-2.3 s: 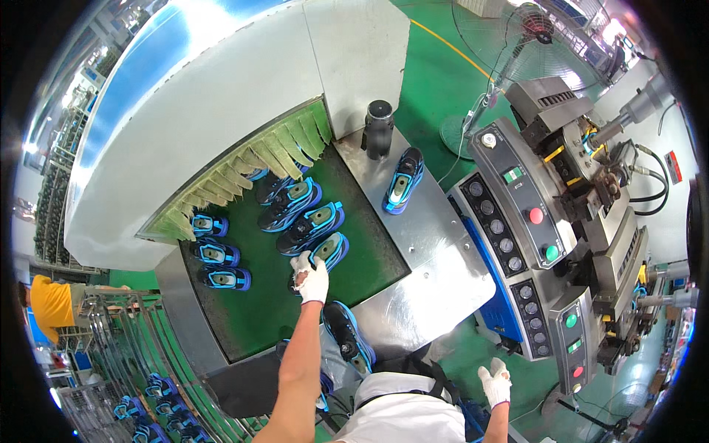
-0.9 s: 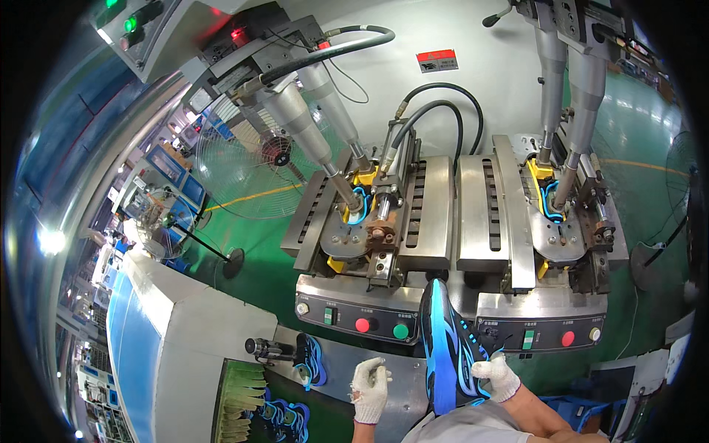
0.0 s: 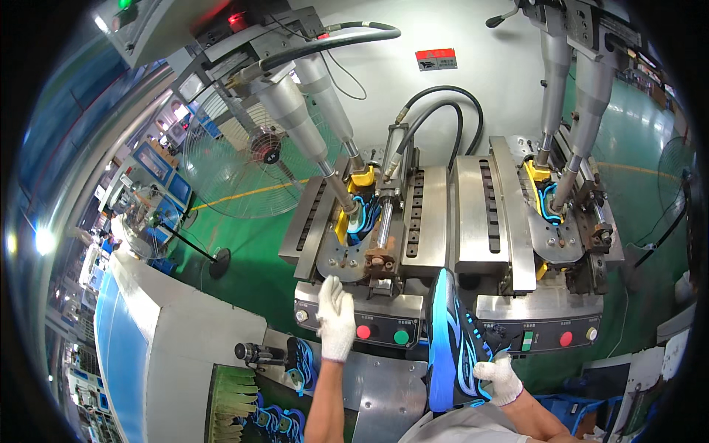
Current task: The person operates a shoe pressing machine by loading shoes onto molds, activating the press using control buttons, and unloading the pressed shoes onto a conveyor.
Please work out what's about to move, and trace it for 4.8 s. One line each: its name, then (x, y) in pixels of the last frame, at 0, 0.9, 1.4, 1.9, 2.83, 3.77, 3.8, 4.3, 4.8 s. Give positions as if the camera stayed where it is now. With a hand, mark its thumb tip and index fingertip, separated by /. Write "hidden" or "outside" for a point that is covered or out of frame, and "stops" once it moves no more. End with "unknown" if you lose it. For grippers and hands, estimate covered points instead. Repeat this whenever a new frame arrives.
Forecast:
black and blue sneaker: (456, 343) (465, 330) (372, 238) (390, 232) (346, 215) stops
black and blue sneaker: (362, 216) (353, 225) (346, 420) outside outside stops
black and blue sneaker: (548, 202) (548, 202) (548, 202) (548, 202) (548, 202) (548, 202) (548, 202) (500, 207) (512, 225)
black and blue sneaker: outside outside outside outside outside (445, 406) (456, 397) (559, 362) (586, 305)
left hand: (347, 297)/(330, 278) (358, 232)/(325, 221) (372, 435)/(349, 435) outside outside (441, 369)/(437, 344) (446, 354)/(441, 325) (496, 217)/(472, 205) (490, 238)/(487, 241)
right hand: (476, 368)/(464, 340) (493, 375)/(493, 358) (381, 218)/(383, 216) (388, 218)/(389, 217) (508, 323)/(499, 286) (445, 392)/(446, 372) (457, 385)/(458, 368) (526, 402)/(535, 386) (557, 349)/(572, 332)

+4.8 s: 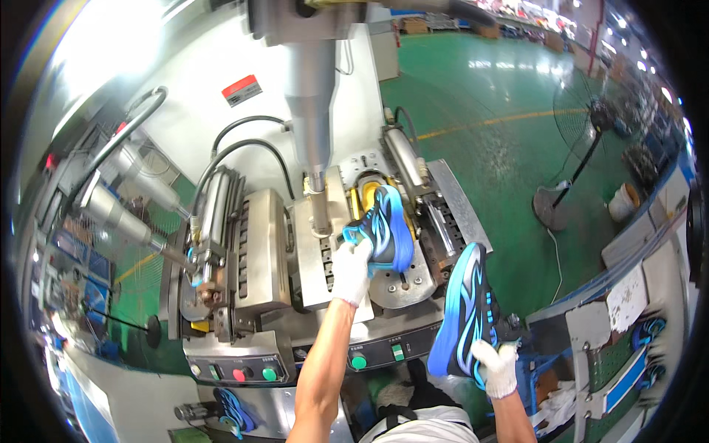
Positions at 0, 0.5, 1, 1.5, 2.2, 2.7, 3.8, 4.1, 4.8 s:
black and blue sneaker: outside outside outside outside (367, 401) (625, 355) hidden hidden hidden
black and blue sneaker: (382, 229) (326, 438) outside (370, 438) (409, 399) (599, 401) hidden hidden hidden
black and blue sneaker: (471, 316) (394, 218) (407, 215) stops
left hand: (367, 245)/(367, 248) outside outside outside (387, 417)/(363, 411) (561, 373)/(565, 333) outside outside (325, 419)/(299, 407)
right hand: (473, 344)/(486, 321) (395, 216)/(399, 212) (410, 273)/(414, 231) (415, 429)/(396, 398) (414, 409)/(434, 408) (575, 415)/(576, 420) (467, 362)/(468, 346) (460, 377)/(456, 358) (359, 426)/(338, 404)

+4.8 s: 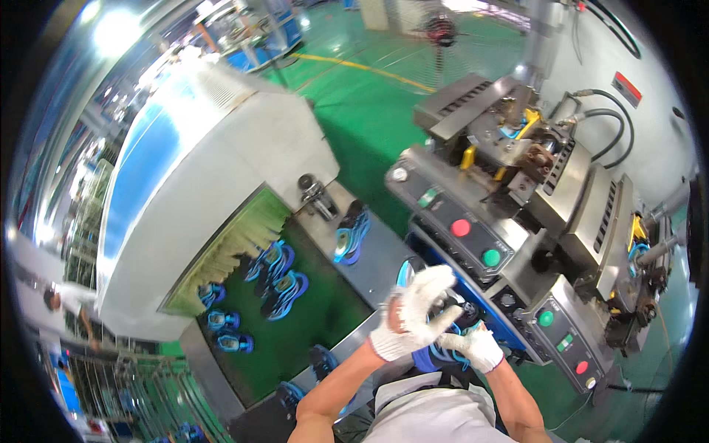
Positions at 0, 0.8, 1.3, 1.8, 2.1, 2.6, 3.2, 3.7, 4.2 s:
black and blue sneaker: (514, 130) (514, 130) (514, 130) (467, 147) (474, 146) (405, 199) (347, 396) (362, 375) (344, 382)
black and blue sneaker: (427, 321) (523, 282) (552, 256) (543, 280) (538, 273) (481, 146) (498, 165) (508, 126) (508, 126)
black and blue sneaker: (233, 342) (233, 342) (233, 342) (233, 342) (233, 342) (233, 342) (233, 342) (233, 342) (245, 376)
left hand: (450, 310)/(450, 281) (402, 283)/(398, 259) (427, 203)/(429, 173) (459, 162)/(442, 147) (469, 154)/(447, 131) (388, 252)/(362, 229) (368, 409)/(342, 414) (402, 382)/(377, 379) (259, 376)/(244, 372)
right hand: (439, 342)/(441, 310) (495, 327)/(487, 312) (501, 320)/(499, 288) (489, 358)/(499, 335) (504, 342)/(510, 327) (482, 163)/(486, 162) (487, 154)/(488, 156) (505, 279)/(511, 245) (529, 320)/(542, 289)

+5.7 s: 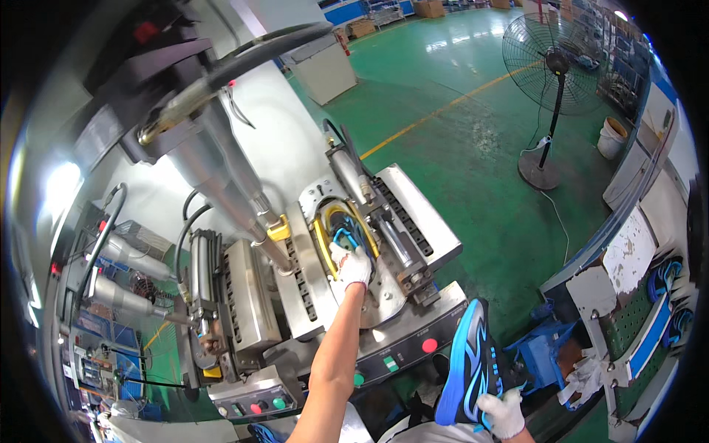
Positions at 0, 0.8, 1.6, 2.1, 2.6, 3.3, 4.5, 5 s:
black and blue sneaker: outside outside outside outside (416, 408) (650, 286) hidden hidden
black and blue sneaker: (348, 236) (362, 426) outside (394, 442) (462, 395) (643, 347) hidden hidden
black and blue sneaker: (474, 365) (376, 238) (349, 248) stops
left hand: (359, 247)/(331, 243) outside/(339, 441) outside outside (445, 419)/(418, 410) (619, 295)/(617, 257) outside outside/(343, 438)
right hand: (481, 398)/(486, 380) (382, 237)/(389, 229) (432, 318)/(406, 307) outside/(417, 422) (471, 407)/(477, 400) (637, 344)/(646, 350) (470, 377)/(459, 358) (387, 442)/(375, 427)

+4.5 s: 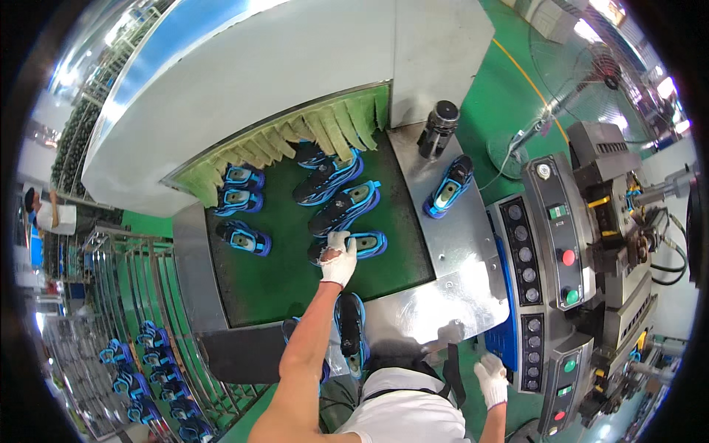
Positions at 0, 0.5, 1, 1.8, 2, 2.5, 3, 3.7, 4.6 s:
black and blue sneaker: (633, 199) (633, 199) (633, 199) (633, 199) (633, 199) (633, 199) (618, 180) (425, 250) (393, 304)
black and blue sneaker: (350, 247) (485, 268) (585, 326) (603, 312) (613, 313) (583, 317) (568, 318) (599, 197) (634, 174)
left hand: (353, 240)/(347, 235) (492, 296)/(507, 281) (504, 229)/(515, 211) (494, 228)/(499, 199) (536, 200)/(544, 177) (559, 171)/(561, 153) (572, 166)/(572, 140) (382, 275)/(360, 254) (402, 322)/(375, 308)
right hand: (476, 368)/(490, 356) (452, 302)/(465, 285) (529, 348)/(534, 314) (538, 331)/(542, 307) (542, 336)/(550, 307) (522, 346)/(522, 331) (507, 349)/(512, 344) (577, 191)/(580, 190) (535, 290)/(559, 265)

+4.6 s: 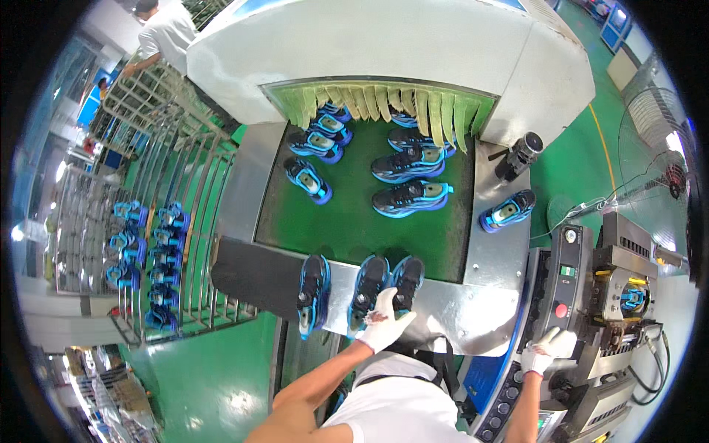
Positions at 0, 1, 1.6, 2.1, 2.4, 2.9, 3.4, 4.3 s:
black and blue sneaker: (404, 286) (404, 286) (404, 286) (404, 286) (404, 286) (404, 286) (404, 286) (412, 261)
black and blue sneaker: (602, 420) (602, 420) (602, 420) (597, 365) (592, 388) (458, 292) (413, 275) (447, 301)
black and blue sneaker: (308, 179) (398, 219) (537, 423) outside outside (590, 390) (610, 410) (610, 410)
left hand: (399, 313)/(381, 289) (387, 226)/(389, 218) (581, 362)/(598, 363) (586, 351)/(603, 338) (581, 365)/(591, 345) (406, 265)/(414, 241) (391, 291)/(379, 264) (388, 290)/(372, 279)
right hand: (526, 339)/(556, 325) (398, 323)/(440, 303) (487, 403)/(494, 396) (448, 419)/(456, 424) (494, 427)/(494, 428) (573, 374)/(569, 378) (528, 380)/(559, 385) (430, 305)/(437, 314)

